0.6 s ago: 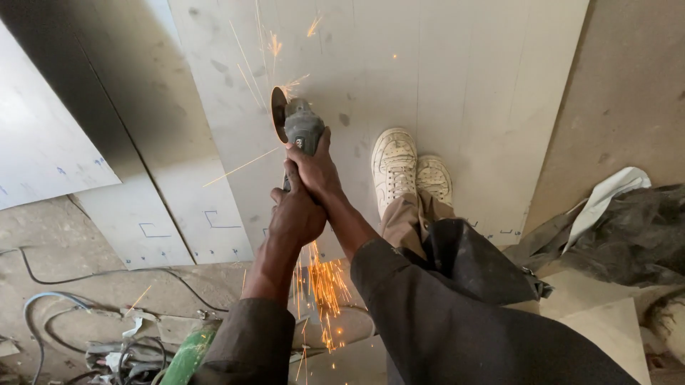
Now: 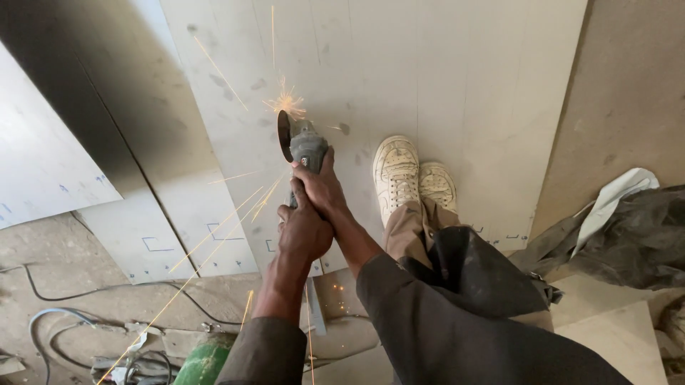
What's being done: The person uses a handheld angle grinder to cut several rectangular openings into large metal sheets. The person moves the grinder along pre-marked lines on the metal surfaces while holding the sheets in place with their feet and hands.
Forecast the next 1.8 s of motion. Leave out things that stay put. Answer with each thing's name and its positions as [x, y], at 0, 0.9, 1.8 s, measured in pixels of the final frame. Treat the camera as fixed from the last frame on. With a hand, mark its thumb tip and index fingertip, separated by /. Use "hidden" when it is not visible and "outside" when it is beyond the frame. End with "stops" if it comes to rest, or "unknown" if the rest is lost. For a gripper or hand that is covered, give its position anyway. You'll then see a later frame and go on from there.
gray angle grinder: [305, 150] [302, 135] [297, 126]
left hand: [318, 224]/[290, 179] [314, 218]/[286, 171] [311, 210]/[281, 165]
right hand: [282, 163]/[325, 143] [277, 147]/[319, 128] [275, 140]/[319, 121]

